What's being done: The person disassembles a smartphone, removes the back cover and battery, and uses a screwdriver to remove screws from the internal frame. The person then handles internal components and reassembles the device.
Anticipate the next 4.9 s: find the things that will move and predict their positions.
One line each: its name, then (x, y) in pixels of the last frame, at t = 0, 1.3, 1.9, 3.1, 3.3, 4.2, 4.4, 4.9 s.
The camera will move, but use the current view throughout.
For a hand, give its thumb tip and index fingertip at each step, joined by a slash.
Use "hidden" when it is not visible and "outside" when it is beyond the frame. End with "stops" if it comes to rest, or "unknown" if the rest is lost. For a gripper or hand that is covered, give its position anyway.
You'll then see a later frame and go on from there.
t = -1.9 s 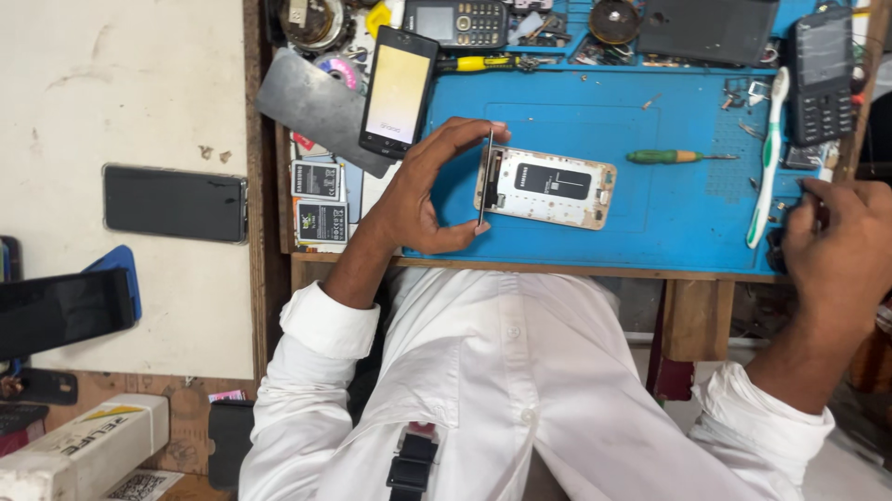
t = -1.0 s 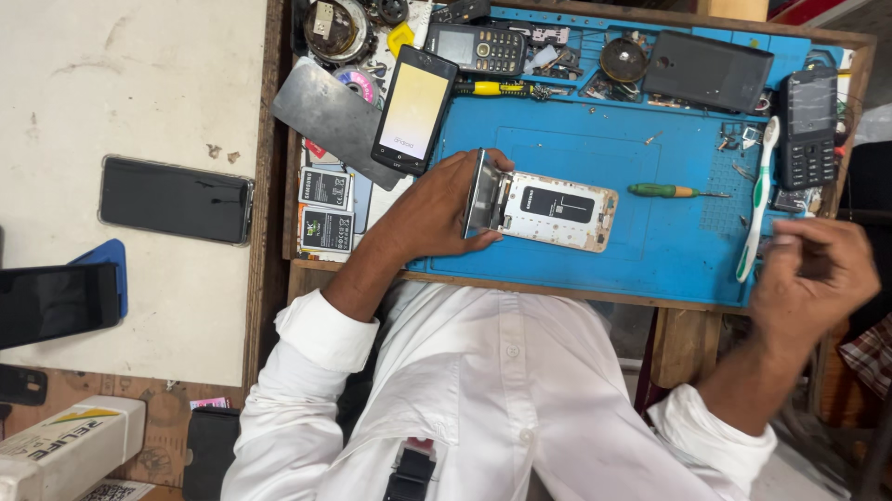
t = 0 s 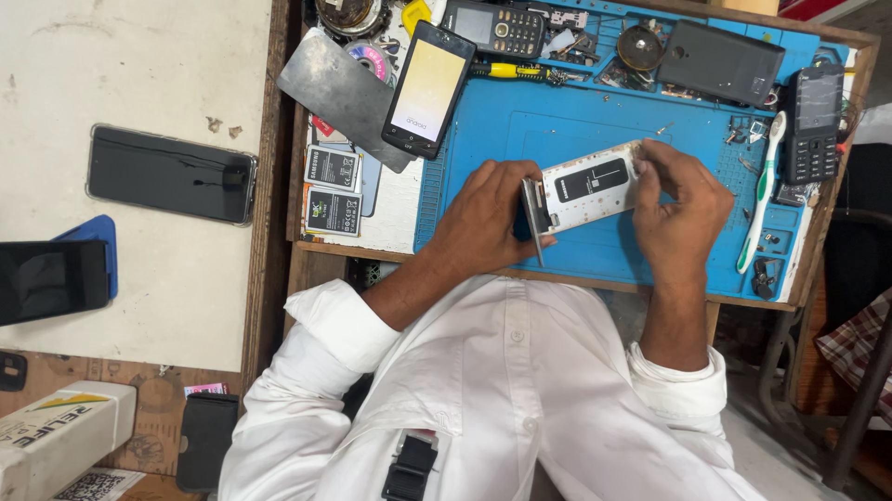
left hand: (551, 244)/(538, 173) (547, 249)/(538, 181) (546, 252)/(539, 181) (546, 251)/(537, 183) (550, 246)/(539, 178) (533, 244)/(536, 179) stops
right hand: (647, 162)/(648, 150) (637, 140)/(647, 141) (584, 162)/(591, 164) (622, 148)/(630, 151) (683, 149)/(693, 149) (659, 167)/(659, 161) (648, 168)/(649, 165) (645, 172)/(644, 168)

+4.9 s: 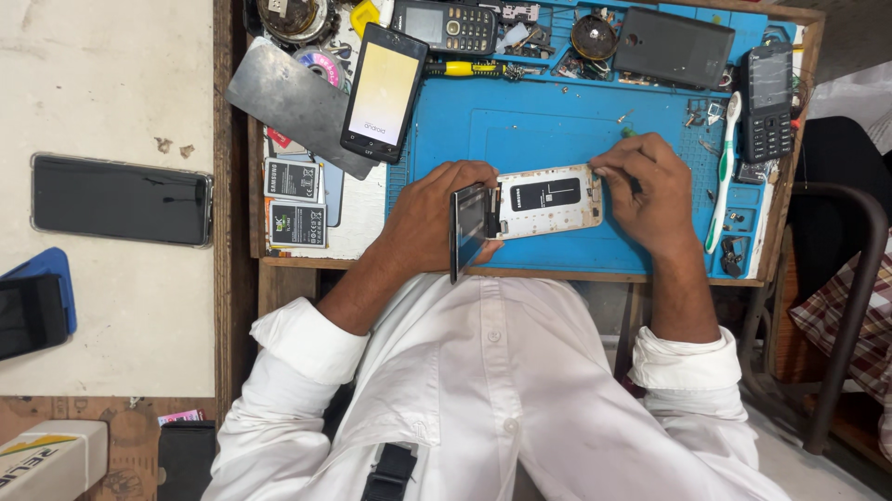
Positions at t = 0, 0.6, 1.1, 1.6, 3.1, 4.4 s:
right hand: (601, 163)/(598, 159) (618, 177)/(604, 169) (622, 196)/(612, 184) (620, 169)/(612, 162) (606, 156)/(601, 154) (557, 226)/(558, 224)

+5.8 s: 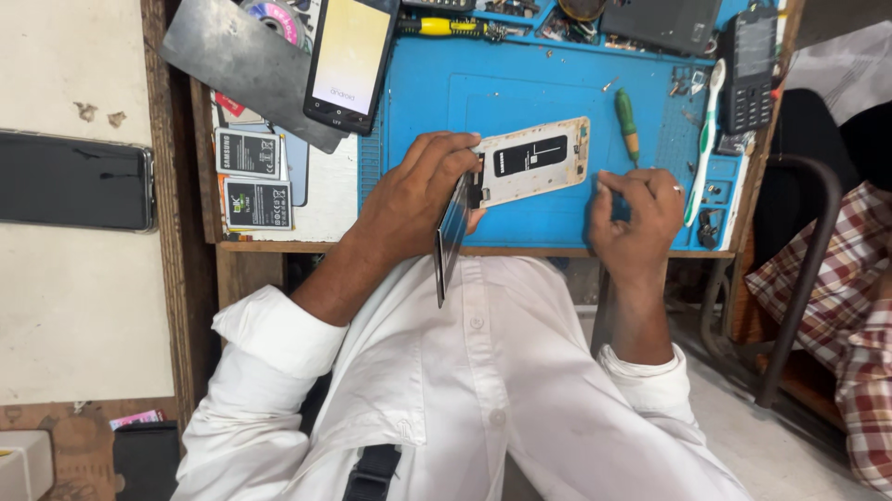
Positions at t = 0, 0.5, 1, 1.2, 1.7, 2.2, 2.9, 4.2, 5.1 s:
right hand: (607, 186)/(607, 178) (613, 171)/(613, 162) (605, 131)/(603, 120) (600, 130)/(599, 119) (590, 141)/(591, 131) (603, 134)/(600, 125) (595, 158)/(594, 149) (598, 171)/(596, 164) (593, 134)/(594, 124)

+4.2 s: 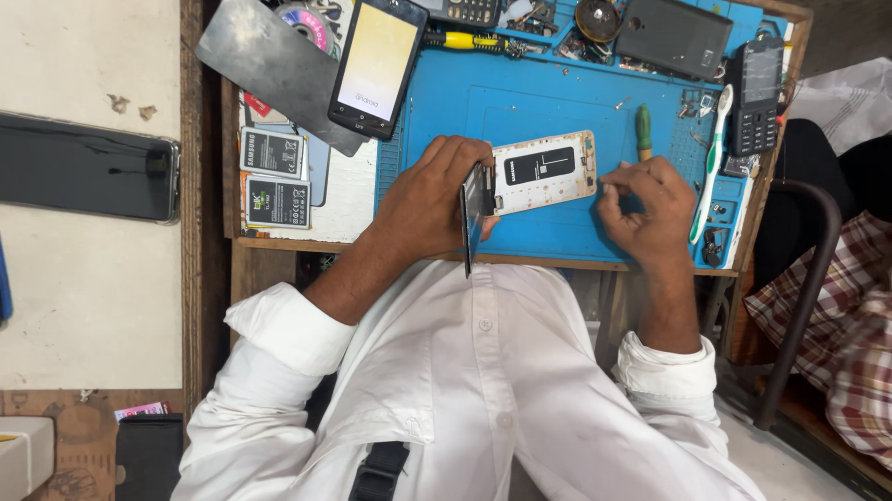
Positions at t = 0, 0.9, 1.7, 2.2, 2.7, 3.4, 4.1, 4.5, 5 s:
opened gold Samsung smartphone: (530, 177) (530, 176) (530, 177) (528, 174) (546, 162) (549, 162) (546, 166) (520, 167) (520, 167)
left hand: (495, 223)/(489, 157) (491, 223)/(489, 158) (491, 222)/(489, 156) (494, 219)/(488, 147) (494, 209)/(501, 133) (480, 164)/(518, 120) (497, 143)/(519, 120) (511, 235)/(558, 150) (369, 295)/(358, 285)
right hand: (610, 181)/(608, 174) (606, 146)/(607, 136) (593, 131)/(596, 127) (670, 127)/(671, 120) (691, 159)/(692, 153) (671, 161)/(673, 158) (655, 162)/(656, 159) (656, 172)/(654, 164) (599, 213)/(598, 209)

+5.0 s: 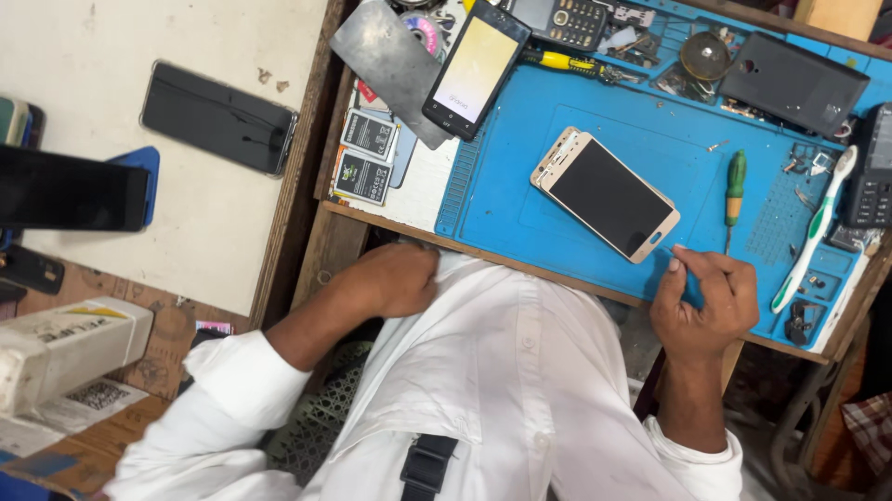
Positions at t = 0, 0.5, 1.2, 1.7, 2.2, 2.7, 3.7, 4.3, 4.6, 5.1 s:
opened gold Samsung smartphone: (605, 195) (605, 195) (605, 195) (605, 195) (605, 195) (605, 195) (600, 206) (600, 188) (593, 191) (577, 185)
left hand: (436, 282)/(427, 272) (468, 210)/(464, 210) (467, 227)/(463, 224) (476, 223)/(469, 218) (479, 227)/(470, 221) (461, 286)/(460, 261) (536, 217)/(594, 133) (588, 226)/(617, 104) (569, 217)/(613, 101) (573, 192)/(607, 103)
right hand: (680, 255)/(680, 251) (664, 252)/(666, 242) (671, 245)/(673, 233) (662, 246)/(665, 237) (700, 248)/(706, 244) (725, 227)/(722, 222) (598, 260)/(649, 198) (578, 251)/(629, 197) stops

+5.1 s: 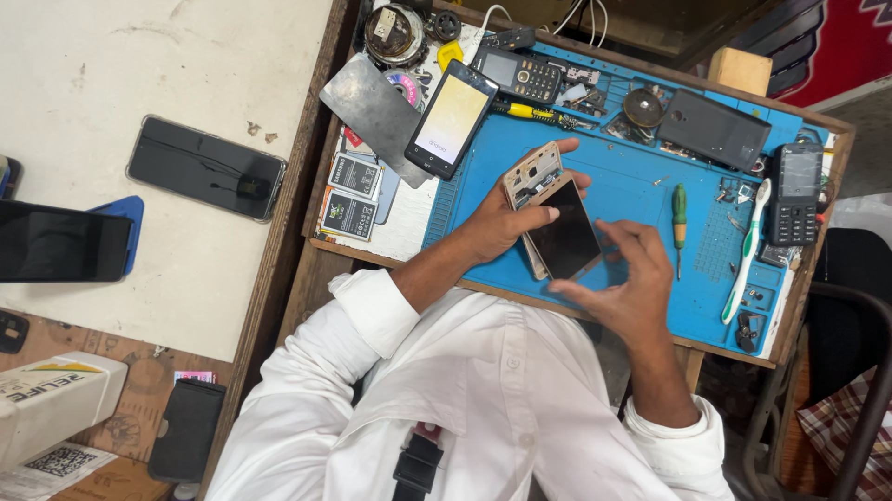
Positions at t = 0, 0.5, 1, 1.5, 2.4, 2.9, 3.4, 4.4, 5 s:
opened gold Samsung smartphone: (553, 214) (544, 214) (527, 211) (528, 198) (529, 197) (525, 197) (528, 206) (532, 217) (534, 217)
left hand: (552, 219)/(573, 143) (489, 156)/(568, 154) (480, 156)/(558, 160) (491, 159)/(562, 160) (496, 158)/(563, 159) (497, 158)/(561, 160) (499, 163)/(564, 160) stops
right hand: (557, 275)/(600, 222) (574, 190)/(577, 177) (522, 189)/(528, 184) (528, 184)/(536, 185) (526, 188)/(534, 186) (532, 185)/(539, 184) (543, 180)/(551, 180) (540, 183)/(547, 182) (552, 179)/(557, 177)

